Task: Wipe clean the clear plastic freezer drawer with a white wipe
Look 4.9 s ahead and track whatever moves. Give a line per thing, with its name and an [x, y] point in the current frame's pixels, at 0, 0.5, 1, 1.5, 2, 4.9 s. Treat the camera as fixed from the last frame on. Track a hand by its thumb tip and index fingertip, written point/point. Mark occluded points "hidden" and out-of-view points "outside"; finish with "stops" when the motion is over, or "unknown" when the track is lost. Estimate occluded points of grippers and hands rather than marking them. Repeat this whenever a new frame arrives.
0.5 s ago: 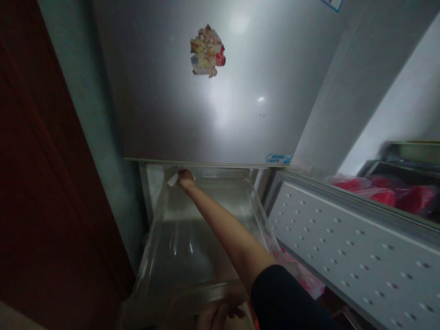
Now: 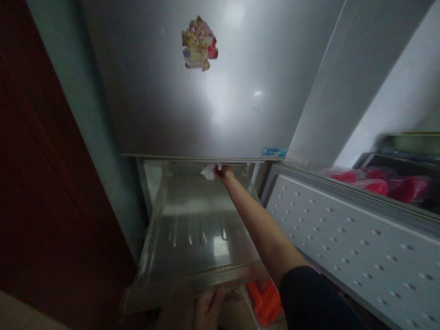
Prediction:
white wipe: [209, 171] [214, 199] [223, 253] [216, 256] [179, 262] [182, 264]

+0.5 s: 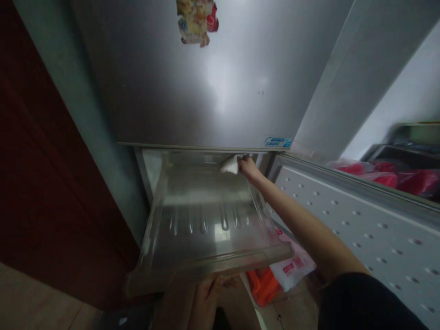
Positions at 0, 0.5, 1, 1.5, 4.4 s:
white wipe: [214, 190] [223, 243] [216, 245] [179, 250] [182, 252]
left hand: [225, 270]/[236, 284] [223, 274]/[235, 285] [224, 280]/[235, 281] [222, 279]/[232, 279] unknown

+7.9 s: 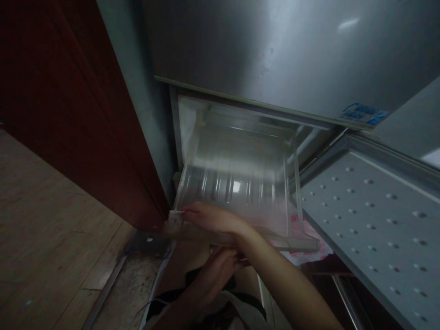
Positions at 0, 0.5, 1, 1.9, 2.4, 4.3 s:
white wipe: [176, 217] [175, 222] [178, 217] [185, 193] [190, 214] [184, 216]
right hand: [184, 216]/[179, 226] [182, 223]/[182, 230] [185, 217]/[183, 226] [201, 195]/[187, 194] [196, 220]/[192, 226] [191, 223]/[190, 223]

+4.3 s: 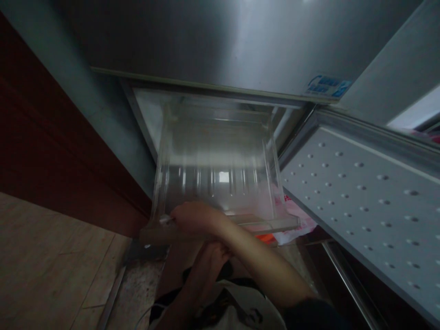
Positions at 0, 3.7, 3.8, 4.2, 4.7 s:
white wipe: [166, 219] [267, 213] [264, 213] [264, 211] [268, 214]
left hand: [222, 239]/[231, 243] [225, 241]/[239, 235] stops
right hand: [173, 225]/[174, 225] [272, 215]/[274, 224] [269, 214]/[270, 221] [269, 212]/[269, 220] [275, 216]/[274, 225]

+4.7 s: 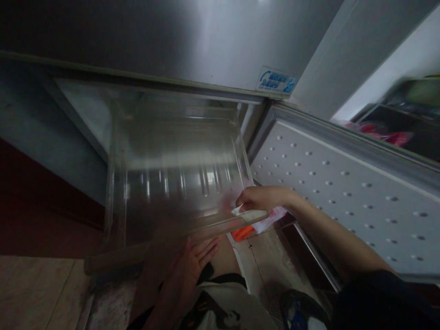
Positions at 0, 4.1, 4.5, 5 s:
white wipe: [238, 209] [237, 209] [236, 190] [233, 207]
right hand: [244, 210]/[244, 219] [241, 210]/[239, 210] [238, 188]/[235, 189] [236, 208]/[234, 209]

